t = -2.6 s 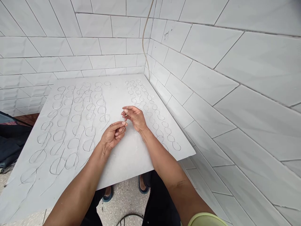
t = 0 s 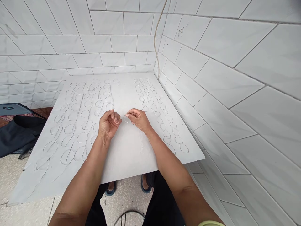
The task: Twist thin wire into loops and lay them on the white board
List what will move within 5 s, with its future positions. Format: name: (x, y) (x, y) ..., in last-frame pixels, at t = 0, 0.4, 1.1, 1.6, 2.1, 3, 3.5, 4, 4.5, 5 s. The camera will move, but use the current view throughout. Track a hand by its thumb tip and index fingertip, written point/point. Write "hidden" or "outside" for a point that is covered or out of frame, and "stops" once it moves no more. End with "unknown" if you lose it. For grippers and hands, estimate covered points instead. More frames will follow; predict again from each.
thin wire loop: (122, 116) (122, 118) (123, 114) (123, 116) (126, 115) (124, 119) (124, 118) (125, 116) (129, 118) (129, 115)
left hand: (114, 109)/(112, 119) (114, 112)/(109, 121) (108, 107)/(112, 112) (116, 110)/(112, 115) (121, 112)/(120, 111) (119, 115)/(120, 109) (120, 112)/(121, 111) (124, 114)/(126, 116) (128, 115)/(130, 118) (129, 119)/(129, 122)
right hand: (126, 115)/(128, 118) (125, 117)/(126, 119) (128, 114)/(128, 116) (127, 116)/(127, 118) (129, 112)/(129, 115) (126, 116)/(127, 119) (127, 115)/(128, 118) (127, 113)/(128, 117) (131, 113)/(131, 113) (130, 114)/(136, 119)

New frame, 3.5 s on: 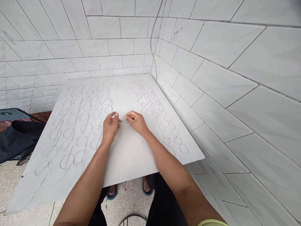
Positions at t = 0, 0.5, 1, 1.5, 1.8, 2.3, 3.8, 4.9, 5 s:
thin wire loop: (123, 120) (124, 119) (128, 120) stops
left hand: (119, 115)/(119, 114) (122, 116)/(124, 118) (126, 117)/(128, 120) (128, 121)/(128, 125) (127, 121)/(127, 125) (129, 125)/(125, 128) (129, 121)/(127, 124) stops
right hand: (126, 117)/(126, 120) (126, 115)/(127, 119) (130, 115)/(130, 115) (129, 116)/(135, 121) (128, 118)/(134, 123) (128, 117)/(131, 123) (128, 113)/(131, 122) (130, 113)/(131, 116) (129, 113)/(130, 116)

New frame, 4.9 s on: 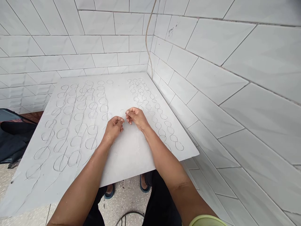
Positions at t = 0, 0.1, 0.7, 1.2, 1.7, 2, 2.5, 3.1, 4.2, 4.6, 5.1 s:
thin wire loop: (124, 117) (124, 117) (123, 117) (121, 118) (121, 117) (122, 116) (120, 118) (118, 120) (144, 120) hidden hidden
left hand: (124, 121)/(123, 123) (124, 120)/(123, 122) (117, 115)/(123, 119) (118, 118)/(120, 119) (116, 112)/(121, 118) (114, 112)/(120, 117) (117, 115)/(119, 117) (114, 113)/(115, 116) (112, 113)/(114, 116) (134, 126)/(129, 135) (134, 133)/(130, 138)
right hand: (125, 112)/(127, 114) (125, 112)/(126, 115) (126, 112)/(127, 114) (124, 113)/(125, 115) (124, 114)/(124, 116) (125, 113)/(126, 115) (123, 114)/(124, 118) (120, 121)/(123, 125) (147, 119)/(150, 122) (122, 113)/(125, 115) (112, 119)/(111, 115)

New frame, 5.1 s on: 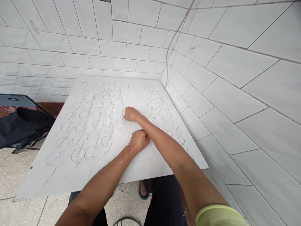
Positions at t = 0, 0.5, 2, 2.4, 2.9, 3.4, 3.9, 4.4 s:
thin wire loop: (121, 119) (135, 115) (135, 119) stops
left hand: (148, 136)/(145, 140) (137, 120)/(137, 119) (134, 116)/(134, 116) (131, 115)/(131, 115) stops
right hand: (127, 120)/(127, 116) (138, 110)/(138, 113) (141, 114)/(138, 114) (138, 116)/(136, 118) (138, 116)/(137, 119) (137, 118)/(136, 119) (137, 119)/(135, 119) (136, 117)/(133, 118)

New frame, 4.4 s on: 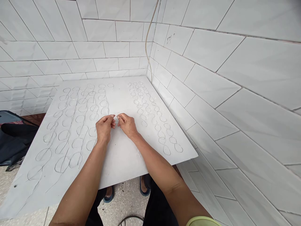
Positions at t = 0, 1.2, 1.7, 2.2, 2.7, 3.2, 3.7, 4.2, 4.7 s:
thin wire loop: (116, 119) (119, 121) (121, 122) (122, 123) (120, 122) (119, 121) stops
left hand: (114, 116)/(115, 116) (117, 118)/(118, 119) (120, 121)/(120, 123) (121, 121)/(121, 124) (121, 121)/(119, 125) (117, 119)/(117, 123) (117, 117)/(117, 118) stops
right hand: (119, 118)/(116, 120) (124, 111)/(120, 115) (126, 109)/(124, 118) (127, 108)/(125, 116) (124, 113)/(122, 112) (121, 115)/(120, 118) (122, 116)/(120, 118) (121, 117)/(118, 119) (120, 114)/(117, 117)

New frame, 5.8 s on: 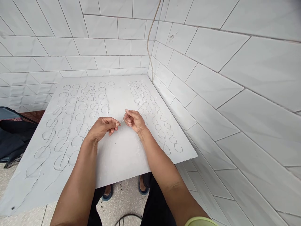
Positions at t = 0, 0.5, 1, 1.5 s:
right hand: (126, 110)/(126, 118) (125, 111)/(123, 112) (126, 113)/(122, 112) (125, 115)/(120, 115)

